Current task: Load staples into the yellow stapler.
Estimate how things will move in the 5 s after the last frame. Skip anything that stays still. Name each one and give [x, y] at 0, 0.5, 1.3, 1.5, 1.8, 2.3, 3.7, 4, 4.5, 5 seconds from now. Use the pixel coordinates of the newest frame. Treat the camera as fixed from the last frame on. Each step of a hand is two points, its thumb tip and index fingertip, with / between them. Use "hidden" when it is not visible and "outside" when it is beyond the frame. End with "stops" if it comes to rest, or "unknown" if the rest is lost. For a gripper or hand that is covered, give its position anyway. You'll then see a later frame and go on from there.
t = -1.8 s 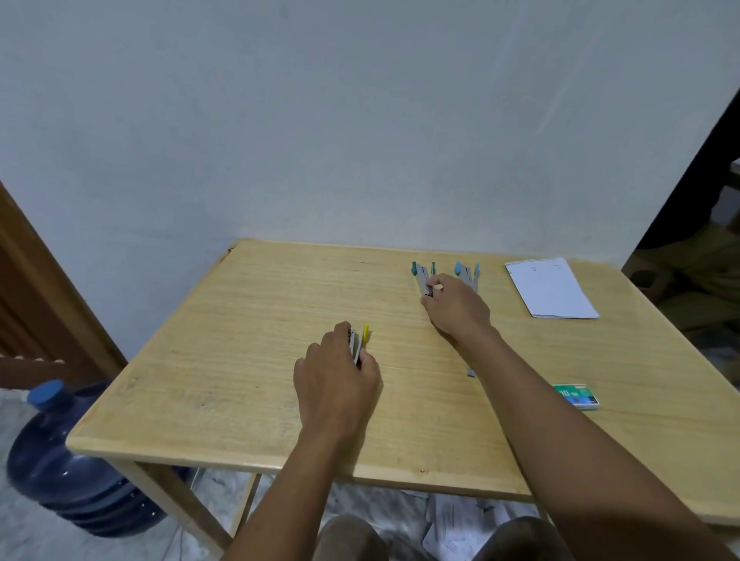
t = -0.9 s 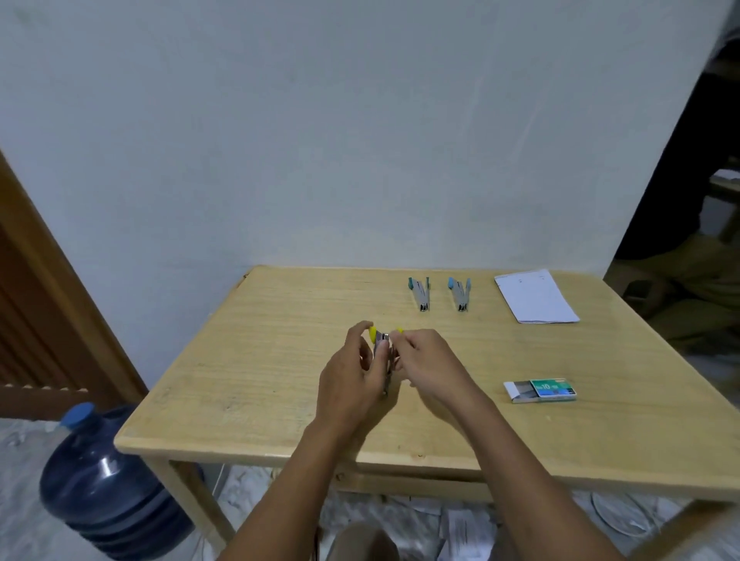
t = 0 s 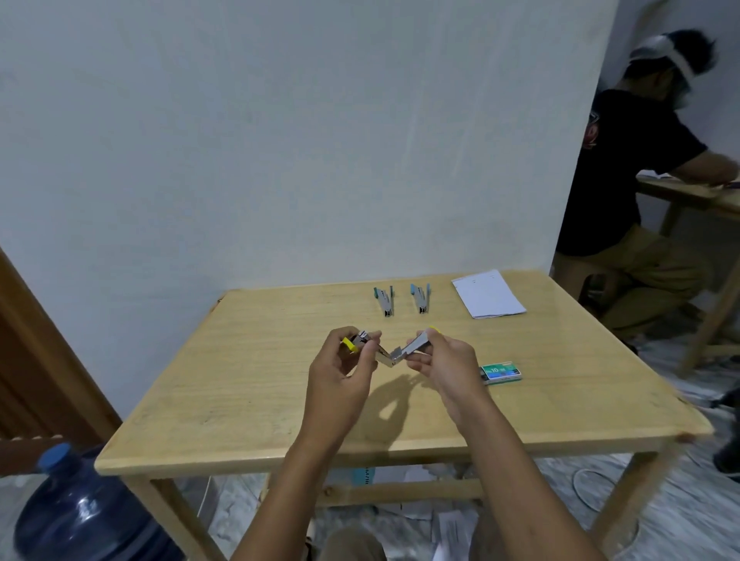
yellow stapler: [385, 352] [378, 349] [367, 326] [373, 329] [393, 345] [408, 359] [378, 398] [382, 397] [378, 399] [370, 391]
left hand: [374, 343]/[370, 339] [368, 334]/[371, 328] [371, 325]/[377, 322] [372, 326]/[378, 325] [381, 337]/[384, 331] [389, 335]/[415, 363] [371, 341]/[390, 361] [377, 343]/[395, 354] [375, 341]/[390, 359] [362, 337]/[380, 361]
right hand: [430, 329]/[412, 340] [402, 341]/[413, 333] [377, 321]/[367, 324] [386, 314]/[377, 319] [420, 301]/[403, 314] [408, 302]/[389, 307] [384, 353]/[384, 353] [387, 343]/[388, 343] [385, 355]/[384, 358] [372, 372]/[373, 370]

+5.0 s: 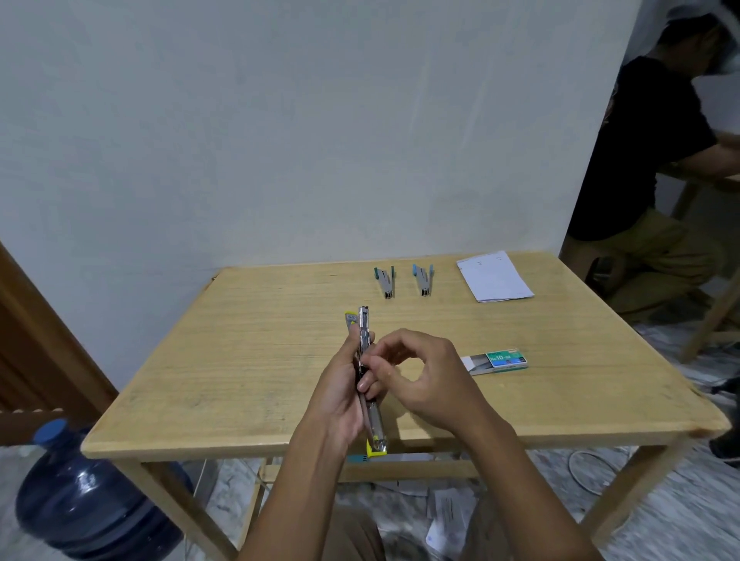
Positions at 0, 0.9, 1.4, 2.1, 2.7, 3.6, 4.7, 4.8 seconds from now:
yellow stapler: [368, 379] [375, 386] [368, 388] [370, 386] [376, 375] [373, 387] [381, 388] [380, 388]
green and blue staple box: [496, 362] [496, 362] [496, 362] [496, 362] [496, 362] [496, 362] [482, 366] [481, 367]
left hand: [360, 321]/[378, 347] [370, 323]/[385, 355] [370, 328]/[379, 362] [369, 327]/[376, 364] [389, 330]/[399, 356] [373, 331]/[390, 347] [380, 335]/[394, 348] [380, 335]/[395, 348]
right hand: [369, 359]/[371, 358] [382, 324]/[372, 308] [385, 323]/[379, 365] [383, 332]/[364, 333] [425, 330]/[398, 326] [426, 358]/[432, 325] [481, 359]/[474, 366] [481, 359]/[472, 365]

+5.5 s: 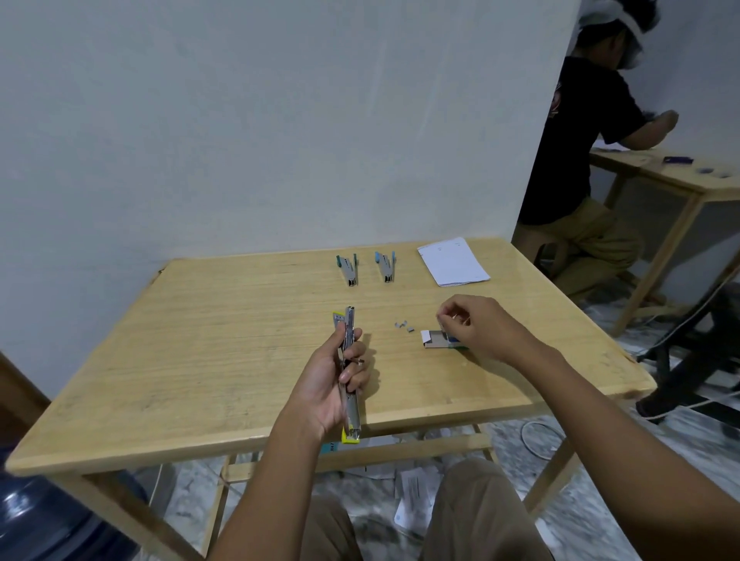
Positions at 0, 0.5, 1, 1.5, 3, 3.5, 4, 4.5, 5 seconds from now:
strip of staples: hidden [418, 311] [374, 319] [366, 324] [355, 323] hidden hidden hidden hidden
right hand: [443, 318]/[440, 323] [421, 307]/[415, 306] [378, 318]/[369, 312] [374, 319]/[361, 318] [351, 331]/[344, 304] [358, 335]/[351, 339] [365, 323]/[356, 329] [365, 323]/[355, 330] [359, 363]/[359, 357]

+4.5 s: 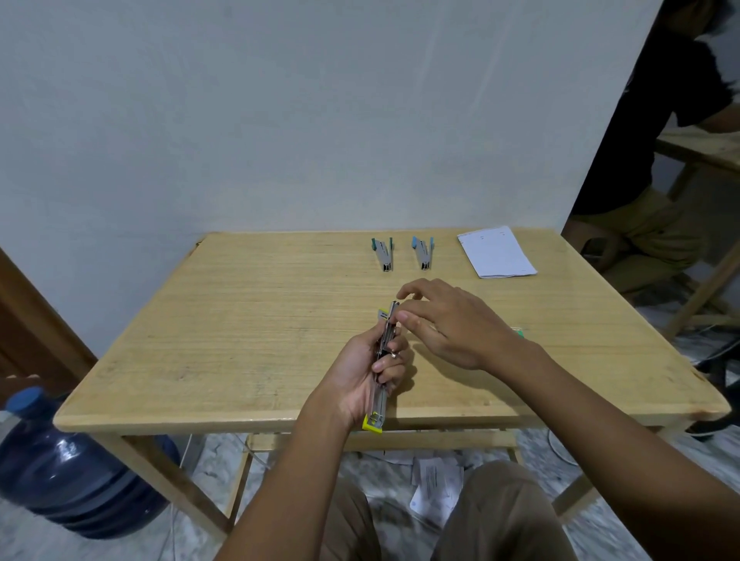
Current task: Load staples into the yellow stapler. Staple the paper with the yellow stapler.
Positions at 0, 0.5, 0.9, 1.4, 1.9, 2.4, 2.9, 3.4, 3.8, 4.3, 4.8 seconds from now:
yellow stapler: [383, 364] [382, 366] [384, 366] [383, 365] [383, 362] [387, 336] [407, 328] [408, 328] [408, 329] [510, 286] [574, 282]
left hand: [390, 318]/[401, 336] [383, 317]/[400, 339] [387, 315]/[408, 334] [387, 317]/[408, 333] [382, 316]/[404, 333] [387, 314]/[411, 325] [404, 322]/[424, 328] [406, 321]/[430, 326] [408, 323]/[433, 332] [434, 294]/[443, 316] [491, 251]/[464, 260]
right hand: [403, 313]/[391, 318] [394, 355]/[395, 348] [400, 328]/[396, 324] [391, 318]/[386, 319] [381, 376]/[386, 358] [410, 350]/[405, 338] [423, 291]/[393, 313] [420, 285]/[397, 306] [418, 288]/[398, 310] [519, 247]/[494, 275] [580, 239]/[550, 269]

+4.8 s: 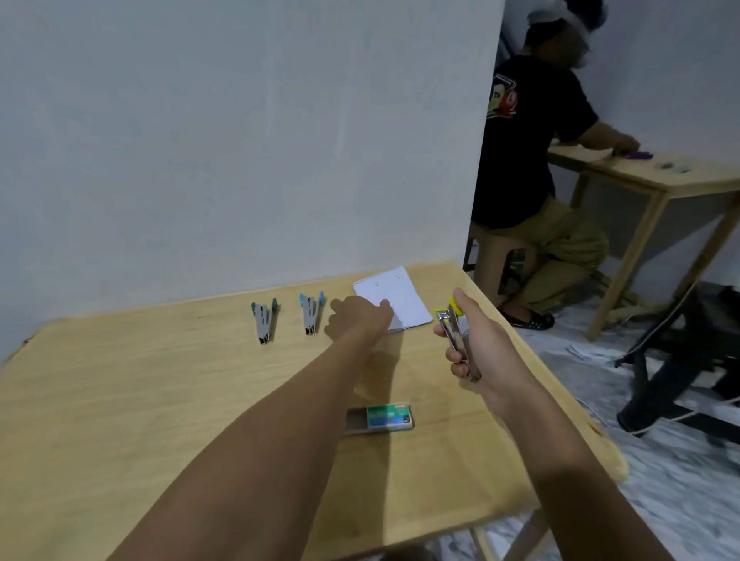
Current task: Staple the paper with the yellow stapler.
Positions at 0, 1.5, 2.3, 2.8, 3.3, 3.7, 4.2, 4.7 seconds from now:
yellow stapler: [457, 338] [410, 382] [371, 418] [370, 407] [350, 445] [311, 482] [310, 476] [315, 470]
white paper: [393, 298] [280, 414] [278, 416] [279, 402] [251, 393] [248, 395] [251, 402] [255, 405]
left hand: [383, 300]/[359, 311] [241, 393]/[256, 388] [248, 405]/[266, 392] [245, 416]/[261, 419] [276, 428]/[284, 428] [276, 422]/[278, 442] [276, 428]/[278, 453] [281, 432]/[286, 442]
right hand: [454, 290]/[432, 323] [351, 357]/[348, 363] [315, 419]/[309, 417] [319, 403]/[316, 405] [313, 399]/[303, 412] [287, 429]/[279, 453] [296, 420]/[278, 422] [307, 413]/[280, 405]

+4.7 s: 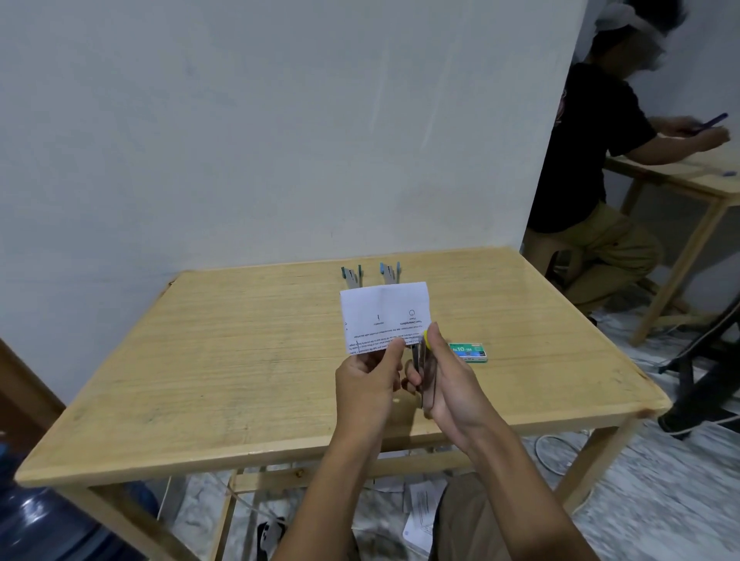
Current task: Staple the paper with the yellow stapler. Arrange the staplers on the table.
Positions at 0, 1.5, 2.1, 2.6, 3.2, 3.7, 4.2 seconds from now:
yellow stapler: [425, 368] [450, 361] [474, 324] [505, 292] [507, 302] [392, 313] [325, 293]
white paper: [386, 317] [373, 315] [396, 311] [431, 276] [447, 278] stops
left hand: [401, 339]/[407, 345] [385, 335]/[385, 351] [375, 323]/[374, 330] [425, 281]/[405, 271] [432, 281]/[415, 271] [334, 333]/[308, 328] [333, 339]/[312, 335]
right hand: [426, 324]/[395, 326] [428, 318]/[411, 338] [448, 307]/[448, 327] [479, 273]/[485, 296] [490, 286]/[489, 296] [380, 322]/[388, 329] [321, 293]/[337, 297]

